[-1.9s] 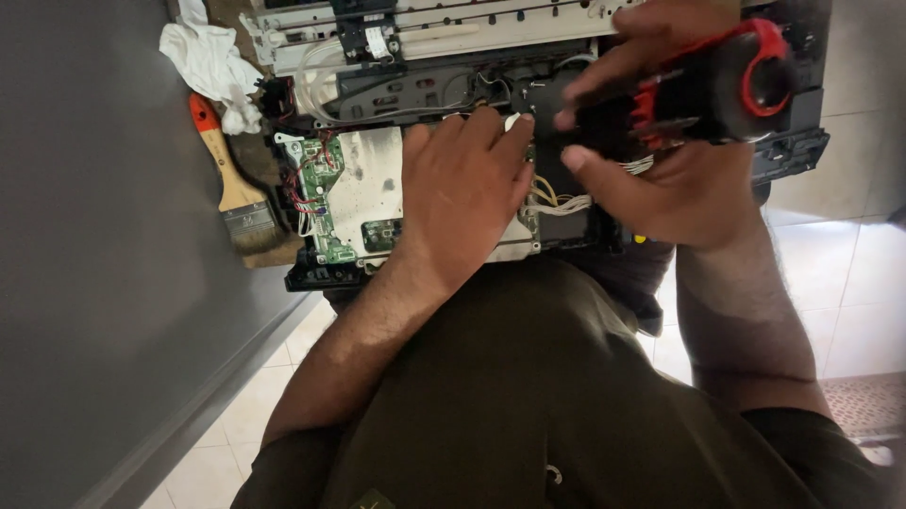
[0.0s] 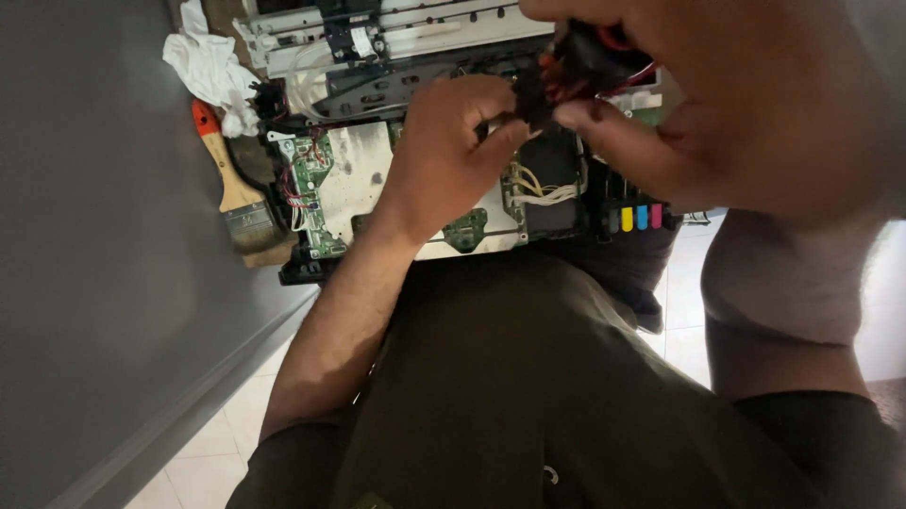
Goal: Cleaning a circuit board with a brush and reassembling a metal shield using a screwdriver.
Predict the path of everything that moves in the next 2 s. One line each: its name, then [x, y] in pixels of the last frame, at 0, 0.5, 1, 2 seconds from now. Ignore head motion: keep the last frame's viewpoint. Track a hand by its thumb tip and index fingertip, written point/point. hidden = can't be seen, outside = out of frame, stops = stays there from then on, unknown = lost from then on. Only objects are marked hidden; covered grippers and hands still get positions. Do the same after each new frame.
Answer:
red and black screwdriver: [580, 65] [574, 84] [554, 87] [672, 111]
left hand: [533, 118]/[536, 129] [539, 126]/[540, 131] [529, 116]/[535, 129] [522, 164]/[524, 108]
right hand: [574, 113]/[553, 2] [553, 140]/[560, 36] unknown

